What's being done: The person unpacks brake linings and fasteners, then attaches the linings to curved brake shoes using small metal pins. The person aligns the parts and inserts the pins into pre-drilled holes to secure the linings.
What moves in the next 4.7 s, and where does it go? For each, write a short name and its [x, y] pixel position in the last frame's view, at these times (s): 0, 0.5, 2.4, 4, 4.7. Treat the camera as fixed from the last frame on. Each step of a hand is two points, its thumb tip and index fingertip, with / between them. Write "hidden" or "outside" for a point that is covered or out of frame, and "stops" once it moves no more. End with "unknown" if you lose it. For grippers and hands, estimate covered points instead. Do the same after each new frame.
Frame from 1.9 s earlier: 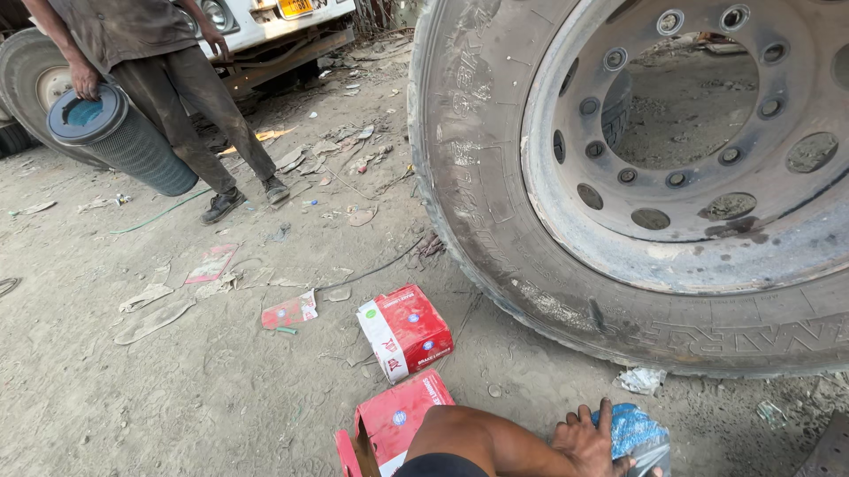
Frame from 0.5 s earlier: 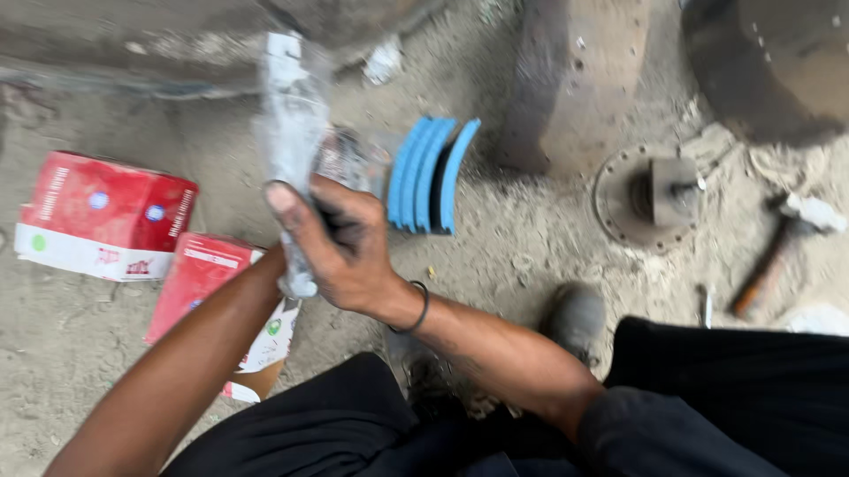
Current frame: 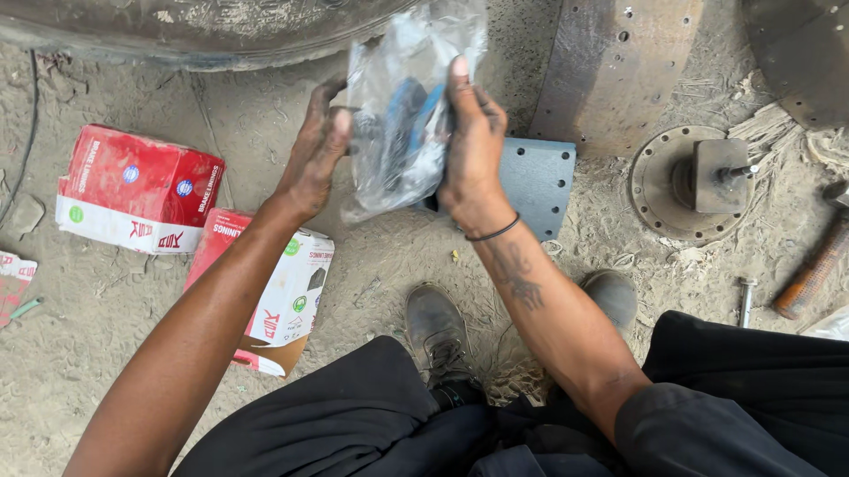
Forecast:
clear plastic wrapper: [409, 106] [447, 128] hidden hidden outside
blue-grey curved brake lining: [528, 188] [528, 188] [528, 188] [426, 177] [411, 178]
blue-grey curved brake lining: [431, 119] [431, 119] [443, 166] [347, 167] [347, 167]
small labelled packet of rivets: hidden [459, 127] [472, 212] [490, 173] [477, 201]
left hand: [341, 128]/[345, 81] [431, 181]/[395, 88] unknown
right hand: [462, 68]/[440, 96] [521, 61]/[478, 60] [449, 195]/[447, 175] [476, 156]/[485, 151] [461, 178]/[488, 176]

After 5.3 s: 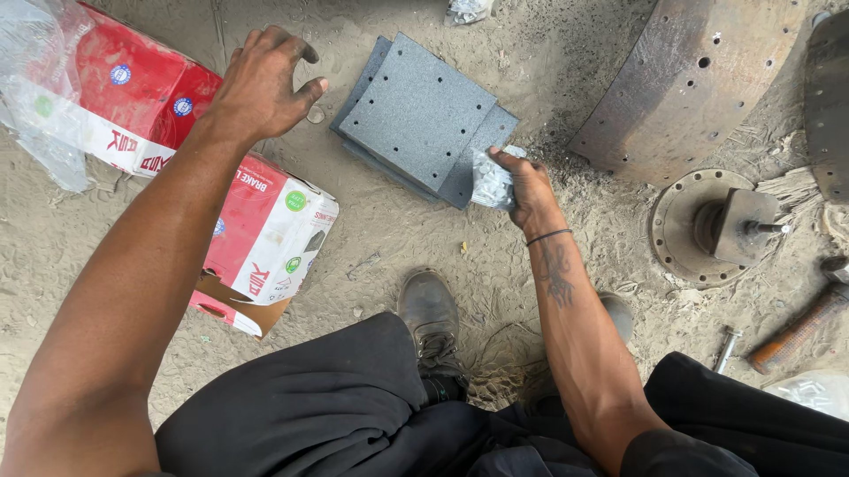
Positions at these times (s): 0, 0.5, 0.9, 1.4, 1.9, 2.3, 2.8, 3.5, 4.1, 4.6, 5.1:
blue-grey curved brake lining: [418, 113] [390, 79] [398, 68] [390, 61] [366, 41] [386, 50] [389, 48] [416, 58] [419, 68] [426, 69] hidden
blue-grey curved brake lining: [475, 152] [475, 152] [475, 152] [497, 61] [420, 49] [440, 33] [459, 25] hidden hidden hidden hidden
blue-grey curved brake lining: [385, 113] [385, 113] [385, 113] [469, 87] [417, 81] [432, 85] [436, 85] hidden hidden hidden hidden
blue-grey curved brake lining: [361, 86] hidden hidden hidden [422, 98] [438, 104] [435, 104] hidden hidden hidden hidden
small labelled packet of rivets: [494, 179] [440, 157] [427, 149] [421, 144] [445, 162] [515, 191] [538, 191] [581, 182] [590, 163] [603, 142] [597, 167]
left hand: [325, 89]/[311, 58] [315, 85]/[302, 53] [319, 82]/[303, 50] [317, 64]/[301, 37] [320, 45]/[277, 15] [370, 30]/outside [399, 33]/[341, 7] [419, 50]/[363, 5] [411, 67]/[383, 60] [426, 36]/[394, 15] [604, 156]/[603, 151]
right hand: [496, 150]/[495, 160] [455, 134]/[454, 143] [446, 127]/[450, 140] [440, 122]/[439, 131] [466, 135]/[470, 153] [539, 167]/[545, 189] [562, 175]/[569, 196] [611, 168]/[610, 189] [626, 150]/[624, 171] [626, 145]/[619, 164] [637, 169]/[632, 168]

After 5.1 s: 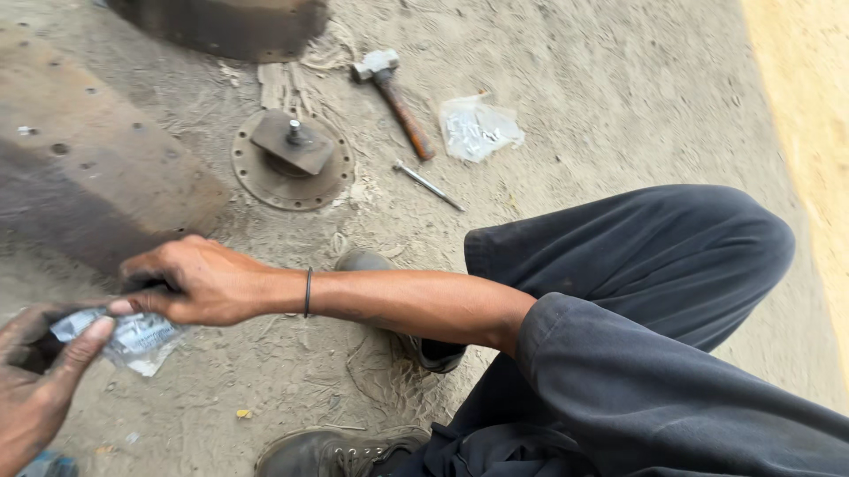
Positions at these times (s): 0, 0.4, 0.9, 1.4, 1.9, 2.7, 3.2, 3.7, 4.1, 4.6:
small labelled packet of rivets: [122, 334] [158, 264] [212, 223] [239, 257] [235, 259] [233, 224] [229, 250] [248, 239] [240, 190] [239, 208]
left hand: [113, 318]/[109, 306] [137, 252]/[124, 258] [194, 206]/[198, 200] [248, 234]/[241, 223] [232, 234]/[222, 227] [208, 206]/[218, 205] [270, 260]/[261, 218] [247, 227]/[232, 214] [246, 177]/[217, 186] [243, 206]/[211, 212]
right hand: [131, 309]/[137, 297] [173, 247]/[173, 237] [219, 191]/[233, 179] [271, 239]/[282, 225] [272, 236]/[277, 227] [270, 203]/[276, 181] [281, 254]/[285, 226] [263, 229]/[251, 204] [252, 163]/[257, 135] [247, 187]/[245, 153]

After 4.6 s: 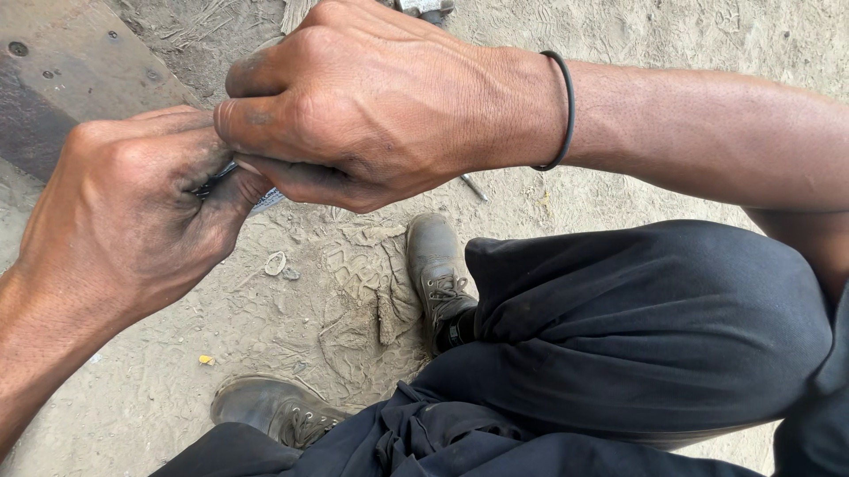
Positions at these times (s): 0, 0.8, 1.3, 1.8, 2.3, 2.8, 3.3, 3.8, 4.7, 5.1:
small labelled packet of rivets: [256, 193] [269, 184] [256, 178] [255, 184] [365, 170] [352, 170] [330, 194] [305, 192] [285, 144] [265, 143]
left hand: [267, 183]/[231, 184] [280, 171]/[266, 168] [279, 179]/[273, 149] [276, 177]/[271, 144] [393, 124]/[387, 89] [368, 192]/[355, 160] [349, 205]/[343, 192] [325, 192]/[303, 205] [265, 122]/[272, 119] [252, 141]/[263, 120]
right hand: [260, 181]/[262, 137] [276, 157]/[289, 140] [267, 121]/[310, 129] [283, 151]/[293, 128] [218, 180]/[222, 163] [374, 165]/[365, 152] [336, 191]/[322, 166] [301, 180]/[305, 166] [267, 31]/[279, 40] [371, 102]/[359, 98]

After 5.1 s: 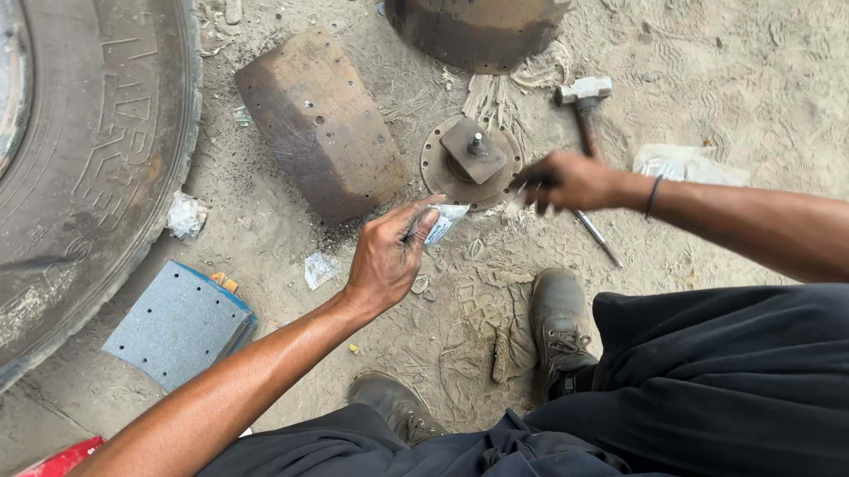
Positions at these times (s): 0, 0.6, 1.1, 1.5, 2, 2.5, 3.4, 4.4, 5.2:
small labelled packet of rivets: [443, 223] [476, 254] [479, 252] [517, 244] [503, 242] [509, 214] [769, 144] [708, 148] [498, 202]
left hand: [436, 221]/[444, 205] [471, 280]/[500, 244] [471, 289]/[479, 214] [485, 268]/[487, 246] [484, 266]/[490, 250] [451, 231]/[443, 196] [391, 257]/[384, 235] [395, 258]/[383, 240] [468, 207]/[476, 169]
right hand: [524, 191]/[513, 183] [471, 222]/[448, 246] [485, 224]/[464, 234] [506, 220]/[491, 231] [497, 219]/[480, 226] [518, 188]/[498, 194] [785, 151]/[794, 148] [717, 154]/[727, 150] [508, 179]/[486, 190]

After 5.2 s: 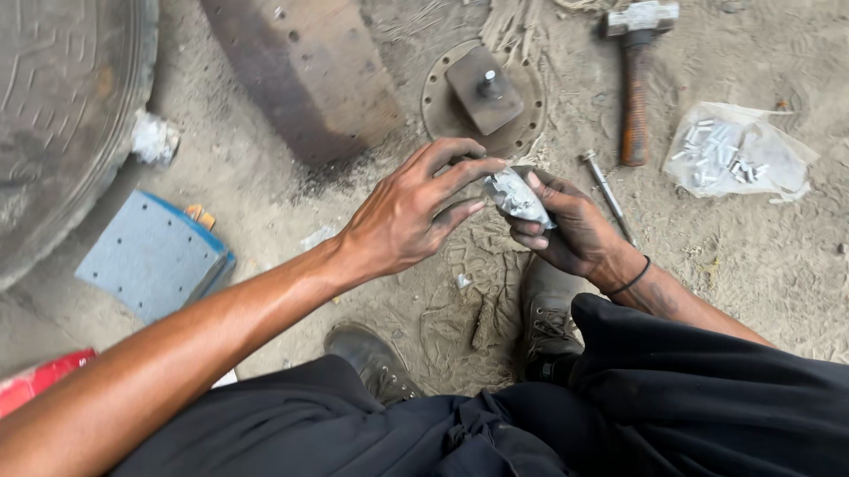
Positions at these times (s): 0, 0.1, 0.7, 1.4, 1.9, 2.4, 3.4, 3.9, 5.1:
small labelled packet of rivets: [519, 197] [501, 206] [482, 185] [471, 219] [476, 230] [484, 199] [464, 214] [444, 201] outside
left hand: [475, 213]/[493, 169] [470, 206]/[481, 178] [458, 189]/[458, 176] [475, 209]/[471, 198] [490, 200]/[493, 200] [486, 203]/[492, 186] [470, 178]/[483, 182] [445, 170]/[457, 182] [431, 214]/[436, 185]
right hand: [537, 173]/[508, 179] [516, 178]/[487, 187] [519, 181]/[506, 155] [492, 213]/[497, 201] [498, 209]/[502, 207] [513, 186]/[522, 177] [547, 207]/[551, 198] [535, 263]/[517, 251] outside

